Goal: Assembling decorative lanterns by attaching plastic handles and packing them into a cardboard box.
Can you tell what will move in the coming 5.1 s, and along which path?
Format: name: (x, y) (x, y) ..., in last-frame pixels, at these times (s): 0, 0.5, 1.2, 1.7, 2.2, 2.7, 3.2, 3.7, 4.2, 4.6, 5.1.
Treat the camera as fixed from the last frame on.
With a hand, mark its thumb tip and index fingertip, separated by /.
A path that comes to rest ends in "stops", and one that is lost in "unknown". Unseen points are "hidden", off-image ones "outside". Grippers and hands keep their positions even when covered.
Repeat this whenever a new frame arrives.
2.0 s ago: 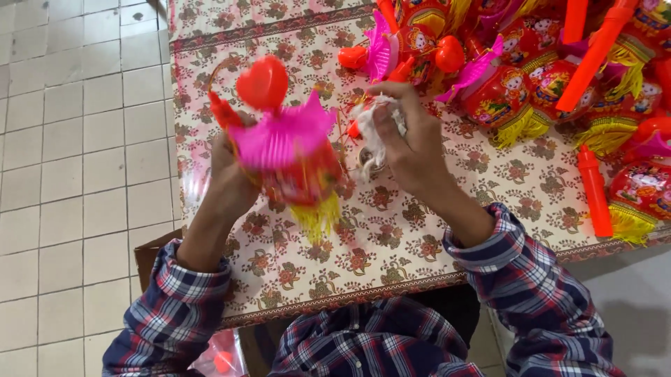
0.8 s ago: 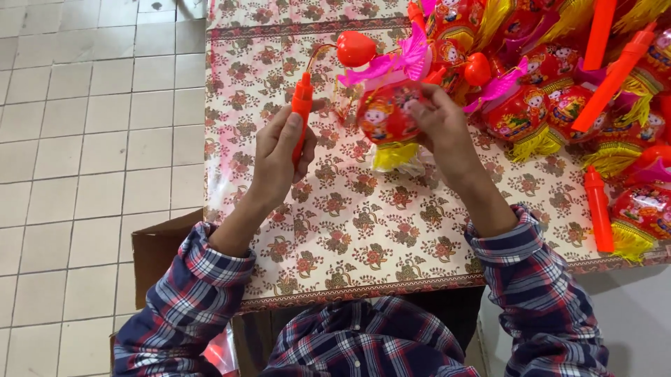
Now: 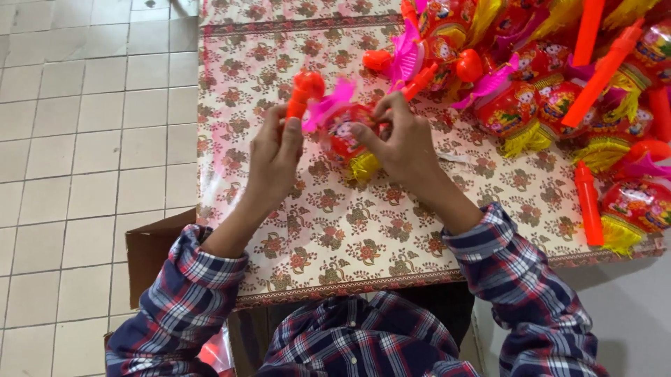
red lantern with pink roof: (349, 133) (353, 138) (351, 150) stops
orange plastic handle: (296, 109) (297, 117) (317, 129) (319, 131) (342, 159) (348, 165) (349, 161) (357, 156) (374, 146) (369, 149) (365, 162)
white cloth rag: (449, 157) (392, 148) (401, 163) (465, 163) (480, 154) stops
left hand: (293, 121)/(304, 113) (320, 137)/(301, 109) (324, 140)/(321, 125) (323, 141)/(320, 122) (339, 172)/(340, 152) (350, 175)/(342, 157) (343, 177)/(344, 153) (357, 169)/(347, 146) (376, 174)/(365, 136) (370, 159)/(360, 143) (368, 176)/(353, 166)
right hand: (348, 130)/(373, 118) (394, 162)/(392, 142) (405, 169)/(405, 159) (445, 153)/(450, 151) (350, 160)/(348, 130) (346, 180)/(362, 153) (349, 171)/(361, 143) (359, 172)/(368, 139) (379, 157)/(380, 128) (375, 154)/(378, 136) (376, 157)/(375, 159)

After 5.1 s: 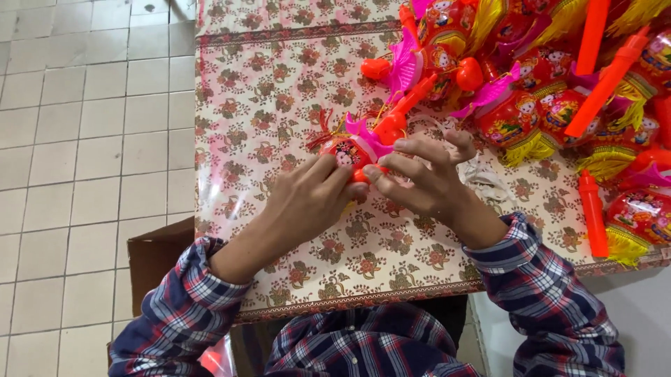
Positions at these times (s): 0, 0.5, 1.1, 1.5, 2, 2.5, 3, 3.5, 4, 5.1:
orange plastic handle: (361, 175) (332, 196) (350, 180) (358, 187) (365, 192) (372, 195) (360, 196) (318, 180) (352, 175) (349, 179)
blue and white battery: hidden (357, 172) (358, 177) (367, 183) (406, 175) (397, 172) (400, 191) (398, 193) stops
left hand: (365, 189)/(350, 177) (334, 172)/(355, 178) (348, 181)/(358, 177) (360, 185)/(369, 182) (364, 190)/(371, 192) (375, 193)/(379, 200) (374, 203)/(375, 191) (352, 176)/(364, 187) (352, 188)/(351, 164) (359, 191)/(356, 168)
right hand: (372, 170)/(371, 173) (375, 168)/(376, 162) (358, 170)/(360, 149) (369, 188)/(366, 179) (415, 176)/(414, 167) (407, 171)/(405, 163) (395, 168)/(394, 165) (374, 194)/(361, 190) (425, 186)/(424, 184) (373, 190)/(380, 178)

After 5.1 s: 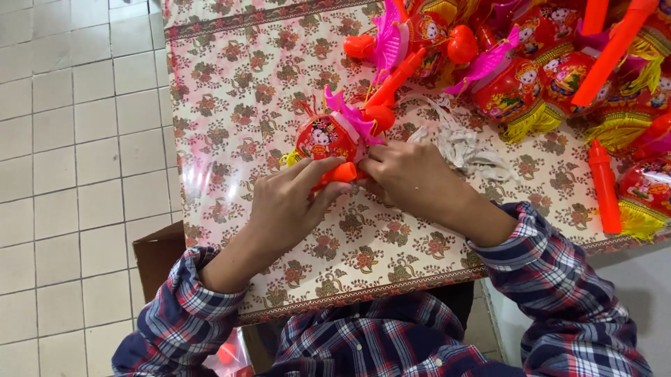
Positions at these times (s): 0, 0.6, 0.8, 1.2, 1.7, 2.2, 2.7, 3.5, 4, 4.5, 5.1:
orange plastic handle: (335, 175) (347, 176) (349, 182) (339, 186) (343, 174) (334, 170) (337, 170) (343, 170) (339, 172) (344, 176) (338, 179)
left hand: (346, 187)/(341, 162) (346, 186)/(348, 166) (345, 185)/(353, 174) (350, 198)/(346, 179) (341, 186)/(334, 161) (328, 179)/(328, 159) (332, 181)/(324, 160) (330, 181)/(328, 164) (340, 182)/(329, 156) (334, 180)/(331, 183) (354, 185)/(327, 118)
right hand: (364, 182)/(371, 168) (357, 180)/(350, 162) (360, 183)/(351, 175) (355, 192)/(357, 171) (357, 183)/(360, 159) (363, 173)/(366, 149) (363, 175)/(369, 149) (362, 177)/(366, 154) (362, 175)/(367, 155) (354, 183)/(362, 158) (349, 188)/(353, 165)

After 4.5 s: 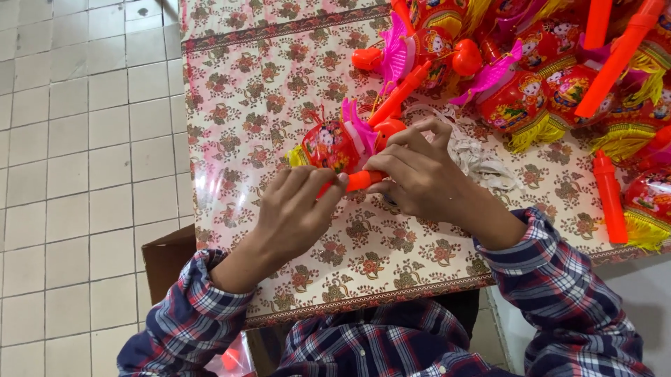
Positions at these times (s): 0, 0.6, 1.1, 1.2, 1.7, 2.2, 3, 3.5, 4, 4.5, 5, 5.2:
red lantern with pink roof: (331, 145) (339, 151) (328, 142) (327, 142) (342, 149) (357, 159) (347, 149) (355, 158) (339, 147) (335, 142) (365, 172) (367, 173)
orange plastic handle: (351, 182) (346, 185) (282, 138) (271, 135) (284, 146) (316, 163) (307, 169) (347, 214) (334, 205) (316, 193) (348, 238) (350, 238)
white cloth rag: (474, 157) (474, 157) (441, 156) (440, 154) (431, 148) (392, 172) (374, 187) (408, 126) (401, 119) (403, 154) (416, 144) (429, 121)
left hand: (342, 186)/(339, 189) (361, 191)/(336, 126) (311, 149)/(318, 124) (294, 137)/(316, 123) (308, 160)/(312, 113) (359, 180)/(352, 138) (332, 176)/(322, 128) (351, 181)/(340, 142) (347, 178)/(322, 135) (337, 168)/(319, 127) (344, 187)/(350, 163) (339, 186)/(357, 168)
right hand: (361, 189)/(369, 165) (356, 194)/(360, 172) (442, 120)/(438, 121) (432, 148)/(445, 137) (447, 151)/(434, 138) (397, 155)/(395, 151) (390, 166)/(387, 175) (423, 145)/(420, 135) (420, 140)/(414, 135) (399, 170)/(407, 148) (406, 167)/(419, 149) (432, 130)/(440, 130)

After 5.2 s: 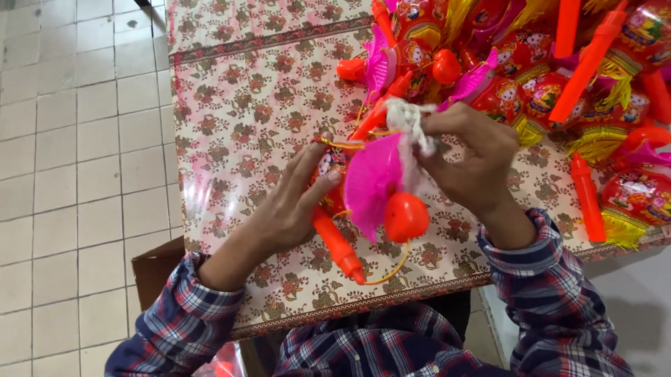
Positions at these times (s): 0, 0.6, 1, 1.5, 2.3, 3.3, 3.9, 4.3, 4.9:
red lantern with pink roof: (351, 180) (353, 181) (298, 140) (337, 167) (44, 362) (238, 269) (212, 280) (212, 280) hidden
orange plastic handle: (337, 244) (343, 238) (246, 155) (272, 161) (42, 323) (235, 266) (194, 304) (130, 362) hidden
white cloth rag: (411, 128) (417, 123) (445, 111) (417, 143) stops
left hand: (325, 193)/(340, 175) (339, 197)/(350, 172) (280, 162)/(288, 128) (289, 190)/(291, 148) (39, 372)/(55, 339) (239, 279)/(231, 272) (164, 290)/(161, 292) (27, 306)/(10, 308) (359, 162)/(346, 142)
right hand: (411, 137)/(420, 137) (429, 119)/(431, 117) (448, 108)/(457, 90) (363, 190)/(367, 143) outside/(95, 314) (248, 275)/(250, 272) (150, 297)/(155, 281) (37, 301)/(47, 283) (365, 162)/(385, 155)

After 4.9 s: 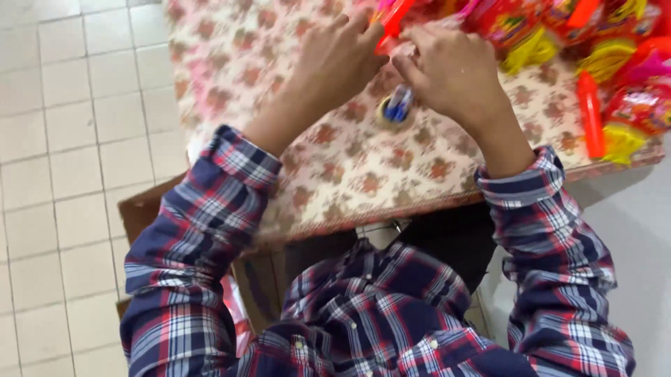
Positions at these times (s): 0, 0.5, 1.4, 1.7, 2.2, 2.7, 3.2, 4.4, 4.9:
red lantern with pink roof: (503, 19) (503, 17) outside (469, 12) (489, 2) outside stops
orange plastic handle: (395, 21) (402, 12) (331, 22) (319, 65) (382, 59) (383, 80) (373, 89) (376, 90) (370, 93)
left hand: (385, 56)/(374, 31) (384, 20)/outside (347, 20)/(339, 6) (319, 60)/(315, 51) (384, 44)/(376, 32) (379, 46)/(386, 31) (373, 80)/(371, 57) (379, 88)/(376, 63) (385, 96)/(375, 64)
right hand: (394, 51)/(413, 49) (473, 19)/outside outside (449, 19)/outside outside (396, 66)/(404, 53) stops

